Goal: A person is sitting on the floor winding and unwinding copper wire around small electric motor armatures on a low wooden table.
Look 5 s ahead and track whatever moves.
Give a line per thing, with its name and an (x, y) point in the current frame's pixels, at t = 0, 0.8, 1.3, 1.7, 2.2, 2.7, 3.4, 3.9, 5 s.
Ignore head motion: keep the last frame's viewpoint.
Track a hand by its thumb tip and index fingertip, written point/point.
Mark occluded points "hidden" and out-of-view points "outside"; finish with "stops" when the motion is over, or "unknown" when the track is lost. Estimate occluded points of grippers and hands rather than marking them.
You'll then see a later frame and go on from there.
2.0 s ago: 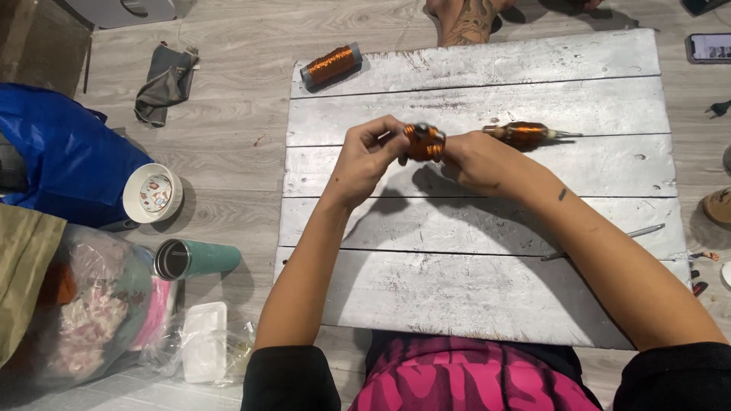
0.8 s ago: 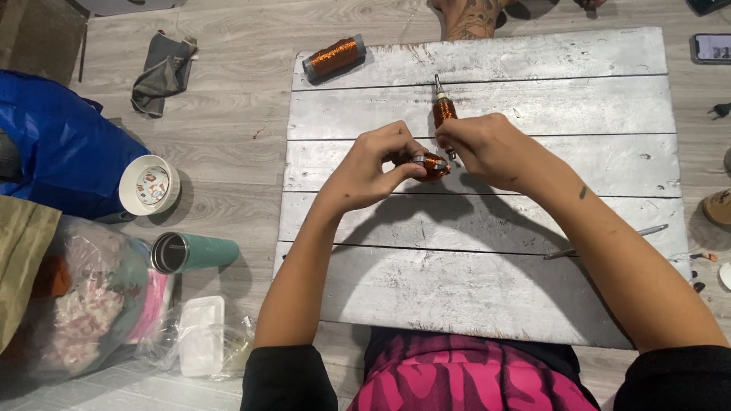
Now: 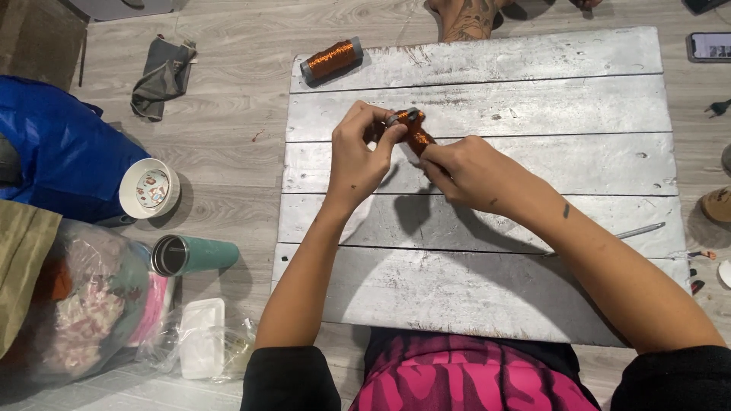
ring-shaped metal core wound with copper wire: (402, 123) (425, 158) (432, 151) (430, 127) (406, 83) (316, 63) (282, 64) (244, 64) (169, 50)
copper-wound motor armature with shaft: (419, 140) (420, 195) (422, 203) (422, 203) (443, 194) (650, 96) (611, 115) (643, 119) (630, 130)
left hand: (404, 124)/(395, 127) (424, 162)/(425, 153) (438, 155)/(423, 156) (431, 123)/(413, 132) (399, 74)/(400, 83) (292, 52)/(318, 46) (261, 55)/(279, 51) (220, 57)/(237, 59) (133, 48)/(155, 40)
right hand: (429, 164)/(437, 172) (454, 136)/(456, 145) (445, 133)/(428, 145) (424, 230)/(406, 219) (423, 217)/(409, 206) (703, 104)/(695, 93) (652, 96)/(638, 97) (681, 104)/(669, 92) (671, 122)/(662, 125)

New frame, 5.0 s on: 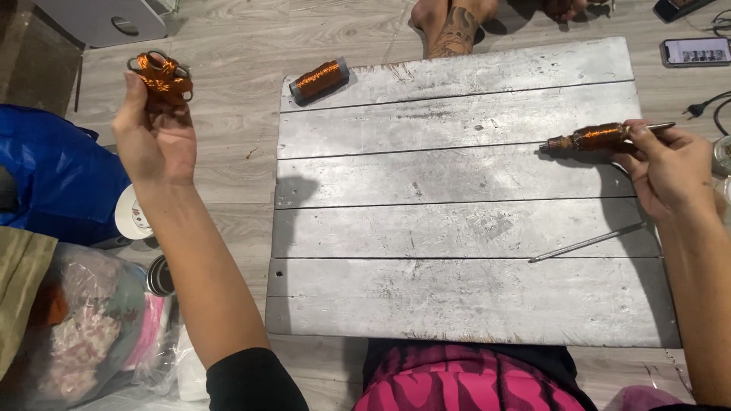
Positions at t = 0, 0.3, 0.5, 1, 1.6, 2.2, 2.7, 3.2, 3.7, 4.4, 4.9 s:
ring-shaped metal core wound with copper wire: (161, 79) (175, 93) (195, 92) (304, 75) (396, 132) (433, 191) (412, 170) (436, 195) (421, 171) (414, 179) (422, 181)
copper-wound motor armature with shaft: (601, 137) (584, 154) (576, 161) (577, 169) stops
left hand: (128, 78)/(149, 69) (145, 87)/(160, 80) (165, 83)/(182, 84) (283, 64)/(284, 68) (395, 136)/(385, 131) (431, 205)/(426, 190) (413, 186)/(401, 173) (431, 209)/(422, 196) (422, 186)/(407, 175) (417, 192)/(410, 178) (421, 196)/(408, 181)
right hand: (640, 129)/(632, 132) (615, 154)/(619, 149) (611, 166)/(615, 160) (328, 99)/(317, 71) (427, 168)/(429, 171) (453, 140)/(438, 140) (444, 207)/(430, 202) (449, 179)/(430, 183) (440, 209)/(439, 213) (465, 164)/(457, 174) (445, 183)/(432, 168)

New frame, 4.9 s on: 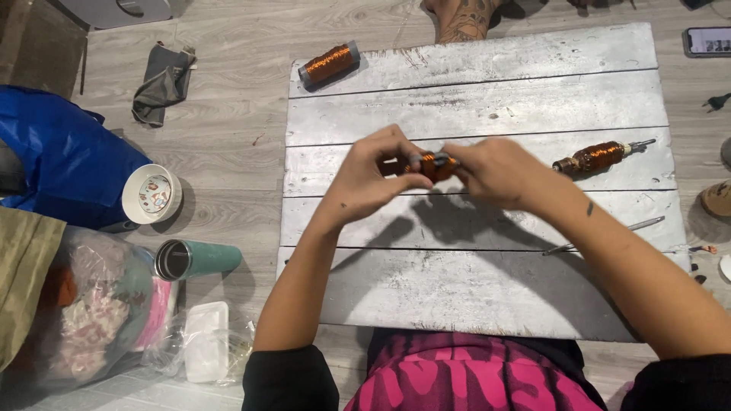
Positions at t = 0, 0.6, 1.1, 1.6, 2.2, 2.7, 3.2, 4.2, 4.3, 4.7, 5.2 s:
ring-shaped metal core wound with copper wire: (433, 167) (414, 142) (326, 93) (212, 82) (284, 112) (314, 120) (301, 121) (364, 140) (361, 140) (296, 143) (132, 81)
left hand: (432, 183)/(419, 166) (410, 151)/(394, 148) (319, 103)/(315, 103) (194, 88)/(202, 90) (268, 126)/(274, 110) (302, 133)/(302, 122) (284, 136)/(298, 108) (349, 153)/(351, 145) (345, 155)/(349, 146) (269, 163)/(290, 123) (98, 104)/(115, 52)
right hand: (456, 170)/(443, 154) (447, 182)/(445, 187) (440, 180)/(440, 107) (473, 132)/(458, 139) (449, 167)/(428, 69) (462, 162)/(459, 171) (482, 192)/(472, 201) (457, 190)/(456, 199) (453, 188)/(458, 199) (458, 182)/(469, 199) (495, 178)/(483, 188)

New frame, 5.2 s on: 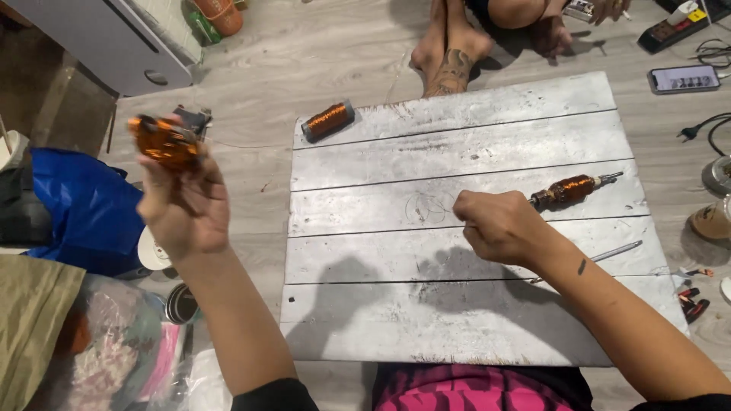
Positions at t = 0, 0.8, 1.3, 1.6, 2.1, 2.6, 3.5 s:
ring-shaped metal core wound with copper wire: (167, 143) (293, 150) (348, 162) (352, 164) (369, 175) (373, 192) (373, 193)
left hand: (140, 162)/(155, 121) (278, 155)/(297, 148) (337, 167)/(344, 161) (337, 164)/(351, 163) (360, 174)/(357, 179) (381, 186)/(368, 196) (372, 185)/(377, 175)
right hand: (476, 212)/(466, 221) (514, 217)/(498, 210) (400, 183)/(386, 139) (379, 184)/(371, 169) (390, 195)/(387, 191) (403, 203)/(379, 191) (410, 208)/(377, 192)

